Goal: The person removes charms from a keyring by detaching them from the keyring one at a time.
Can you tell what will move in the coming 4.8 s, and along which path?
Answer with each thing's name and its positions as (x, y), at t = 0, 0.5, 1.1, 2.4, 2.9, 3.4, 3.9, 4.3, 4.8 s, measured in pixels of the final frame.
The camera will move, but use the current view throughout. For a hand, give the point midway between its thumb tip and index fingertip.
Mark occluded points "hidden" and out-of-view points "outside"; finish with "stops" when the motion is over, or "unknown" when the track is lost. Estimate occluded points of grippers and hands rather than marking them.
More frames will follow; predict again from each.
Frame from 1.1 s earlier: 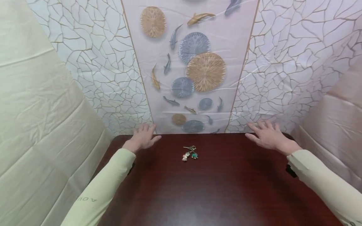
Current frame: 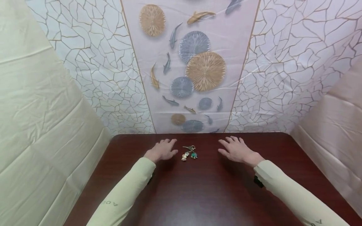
keyring with key and pale figure charm: (187, 152) (187, 152) (191, 149) (190, 156) (195, 155) (198, 158) (196, 157) (198, 155) (203, 159)
green charm: (194, 155) (194, 155) (194, 155) (195, 154) hidden hidden hidden (205, 152) (213, 154)
left hand: (181, 144) (188, 146) (195, 148) (192, 155) (195, 155) (198, 155) (199, 150) (201, 150) (206, 154)
right hand: (222, 144) (212, 149) (201, 156) (198, 156) (201, 156) (205, 153) (205, 150) (206, 147) (210, 148)

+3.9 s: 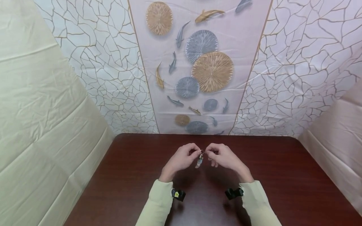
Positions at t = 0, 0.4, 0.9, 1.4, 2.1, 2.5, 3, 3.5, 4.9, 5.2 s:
keyring with key and pale figure charm: (200, 159) (203, 158) (208, 162) (212, 162) (206, 163) (209, 164) (209, 162) (206, 160) (206, 151) (209, 154)
green charm: hidden (210, 156) (218, 158) (219, 158) (216, 160) (217, 161) (217, 156) (218, 150) (219, 151) (221, 150)
left hand: (204, 153) (206, 153) (211, 157) (212, 158) (212, 157) (212, 156) (210, 156) (210, 154) stops
right hand: (209, 153) (211, 150) (215, 152) (216, 152) (213, 152) (212, 153) (211, 152) (212, 151) (213, 146) (214, 147)

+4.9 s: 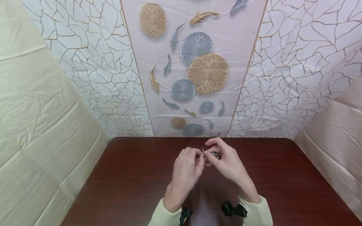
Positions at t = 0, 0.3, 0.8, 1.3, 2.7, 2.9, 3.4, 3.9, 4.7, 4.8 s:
keyring with key and pale figure charm: (202, 154) (205, 158) (206, 157) (206, 161) (208, 161) (208, 161) (206, 161) (206, 161) (207, 154) (206, 154)

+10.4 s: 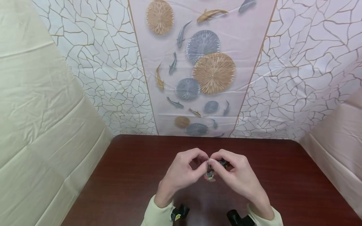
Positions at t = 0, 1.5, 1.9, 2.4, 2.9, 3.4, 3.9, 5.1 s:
green charm: (223, 163) (230, 166) (228, 167) (229, 168) (232, 167) (229, 169) (228, 170) (237, 176)
right hand: (213, 163) (217, 165) (215, 167) (215, 168) (218, 166) (216, 169) (215, 169) (235, 168)

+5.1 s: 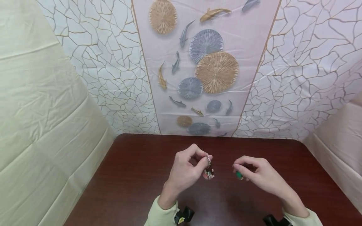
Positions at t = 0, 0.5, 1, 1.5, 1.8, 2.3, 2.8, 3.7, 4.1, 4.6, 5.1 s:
green charm: (240, 175) (251, 179) (259, 186) (260, 188) (260, 188) (259, 190) (259, 190) (259, 190) hidden hidden hidden
right hand: (238, 167) (249, 171) (257, 176) (257, 180) (258, 180) (257, 172) (241, 162) (220, 162) (214, 168) stops

